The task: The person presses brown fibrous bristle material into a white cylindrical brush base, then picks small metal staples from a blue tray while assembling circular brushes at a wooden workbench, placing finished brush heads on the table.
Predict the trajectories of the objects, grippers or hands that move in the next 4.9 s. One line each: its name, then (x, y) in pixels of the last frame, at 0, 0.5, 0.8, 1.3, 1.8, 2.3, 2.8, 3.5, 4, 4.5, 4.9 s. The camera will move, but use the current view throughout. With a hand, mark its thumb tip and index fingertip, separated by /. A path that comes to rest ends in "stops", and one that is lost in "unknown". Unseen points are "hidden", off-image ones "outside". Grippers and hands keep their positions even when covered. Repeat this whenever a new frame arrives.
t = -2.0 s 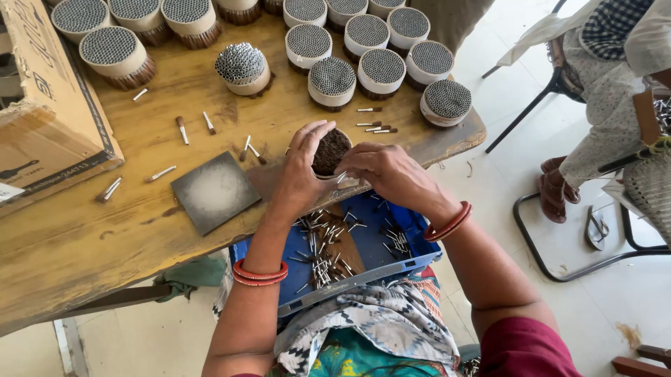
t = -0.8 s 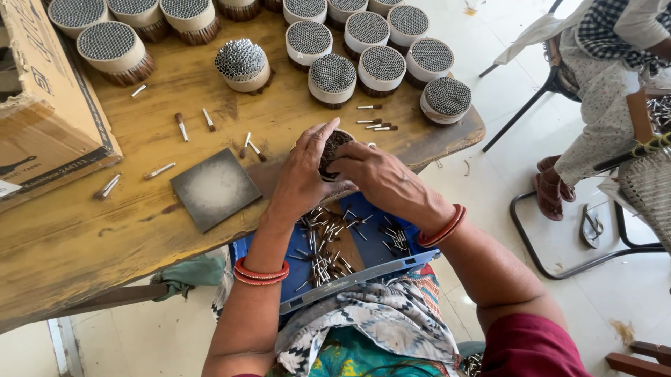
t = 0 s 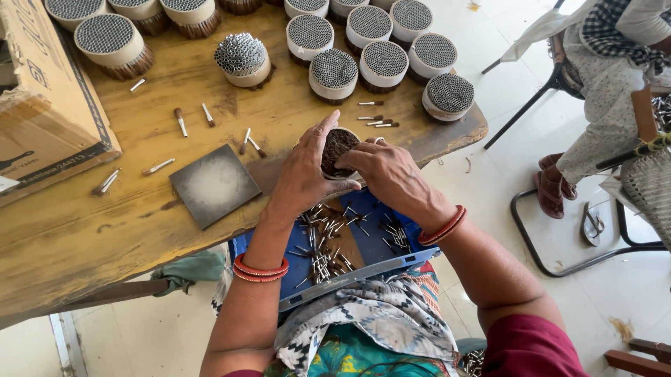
brown bristle bundle in a white ring: (338, 154) (337, 153) (335, 154) (319, 139) (323, 151) (321, 157) (322, 159) (330, 157) (330, 161) (319, 146) (324, 151)
left hand: (359, 190)/(334, 112) (358, 184)/(325, 108) (360, 182)/(317, 106) (347, 159)/(276, 101) (329, 173)/(301, 121) (323, 181)/(304, 127) (331, 188)/(292, 138) (346, 181)/(331, 122) (355, 188)/(300, 103) (344, 168)/(280, 104) (344, 178)/(287, 104)
right hand: (360, 170)/(341, 162) (346, 171)/(344, 166) (339, 161)/(334, 130) (336, 161)/(334, 99) (334, 170)/(332, 102) (332, 185)/(324, 122) (345, 179)/(339, 132) (344, 182)/(324, 147) (319, 208)/(323, 139) (311, 186)/(332, 91) (319, 184)/(318, 116)

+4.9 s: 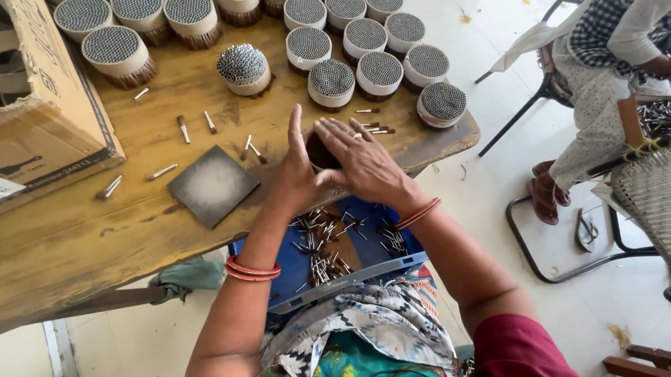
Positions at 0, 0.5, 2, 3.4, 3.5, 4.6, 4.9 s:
brown bristle bundle in a white ring: (325, 152) (325, 145) (307, 158) (310, 151) (306, 156) (300, 153) (299, 151)
left hand: (344, 179)/(290, 107) (323, 168)/(299, 123) (298, 151)/(289, 136) (293, 176)/(277, 142) (294, 183)/(293, 133) (294, 186)/(288, 132) (283, 175)/(285, 127)
right hand: (321, 183)/(320, 119) (336, 166)/(335, 95) (326, 186)/(302, 123) (329, 175)/(317, 120) (318, 183)/(307, 125) (309, 180)/(297, 121) (307, 180)/(297, 119)

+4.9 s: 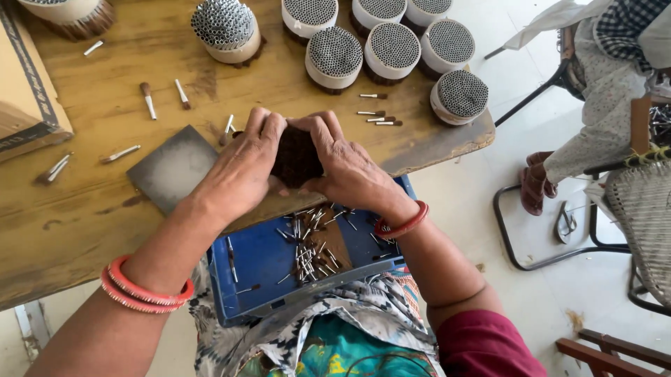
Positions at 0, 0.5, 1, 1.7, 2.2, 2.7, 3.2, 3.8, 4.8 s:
brown bristle bundle in a white ring: (297, 157) (297, 151) (295, 151) (306, 179) (312, 187) (311, 199) (315, 198) stops
left hand: (277, 181)/(282, 129) (290, 186)/(284, 120) (287, 185)/(280, 123) (311, 201)/(293, 171) (301, 203)/(299, 181) (306, 203)/(303, 176) (299, 208)/(299, 178) (316, 214)/(304, 176) (321, 216)/(303, 185)
right hand: (304, 192)/(296, 123) (305, 189)/(294, 115) (302, 189)/(291, 117) (322, 193)/(318, 149) (332, 197)/(324, 157) (328, 213)/(320, 168) (332, 211)/(323, 168) (339, 209)/(327, 166) (338, 216)/(329, 175)

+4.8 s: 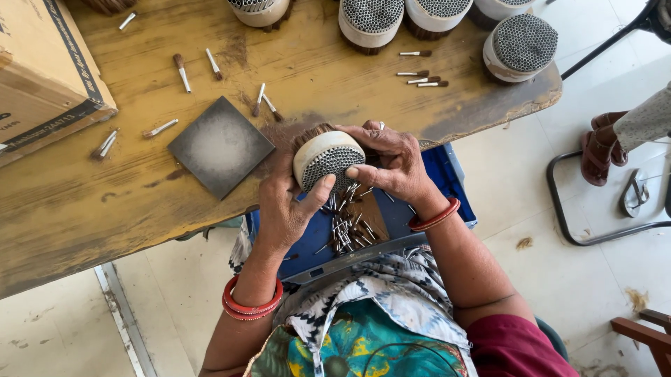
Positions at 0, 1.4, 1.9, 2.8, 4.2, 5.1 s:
brown bristle bundle in a white ring: (328, 160) (192, 123) (200, 115) (233, 116) (142, 91) (186, 139)
blue plastic tray: (359, 216) (359, 216) (359, 216) (358, 199) (367, 204) (371, 206)
left hand: (331, 175)/(313, 144) (208, 141)/(150, 109) (227, 145)/(135, 87) (261, 155)/(204, 103) (193, 157)/(75, 87) (233, 137)/(156, 112)
right hand: (350, 176)/(340, 131) (392, 83)/(410, 42) (342, 217)/(340, 178) (338, 151)/(346, 112) (361, 160)/(372, 122) (364, 156)/(377, 121)

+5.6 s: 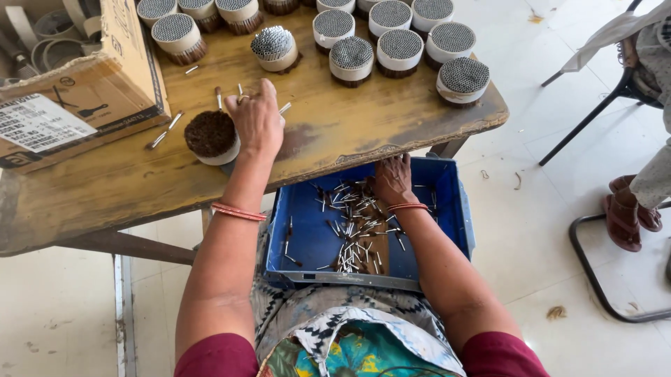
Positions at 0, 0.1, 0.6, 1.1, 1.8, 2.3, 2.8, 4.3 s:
brown bristle bundle in a white ring: (213, 138) (213, 138) (213, 138) (213, 138) (213, 138) (213, 138) (213, 138) (257, 142)
square gray metal plate: (237, 144) (237, 144) (237, 144) (237, 144) (237, 144) (237, 144) (237, 144) (265, 151)
left hand: (271, 106)/(267, 82) (276, 109)/(267, 86) (342, 148)/(322, 115) (325, 110)/(269, 86) (290, 211)/(259, 168) (229, 209)/(194, 182) outside (284, 154)/(220, 119)

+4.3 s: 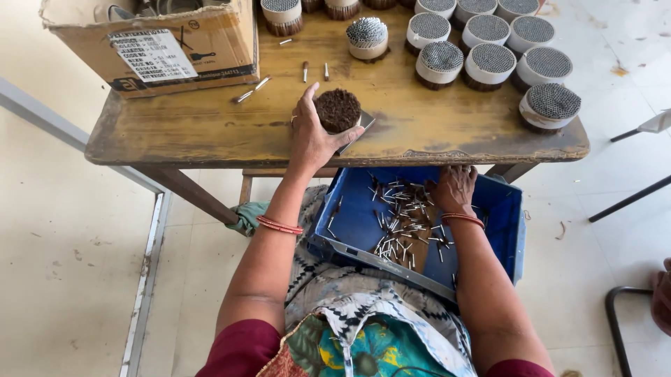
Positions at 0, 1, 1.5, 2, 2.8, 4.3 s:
small brush tip with metal ferrule: (243, 96) (243, 96) (243, 96) (243, 96) (229, 99) (191, 102)
left hand: (362, 129)/(312, 83) (357, 122)/(317, 82) (260, 119)/(240, 103) (246, 120)/(249, 110) (255, 120)/(233, 97) (202, 94)/(188, 84)

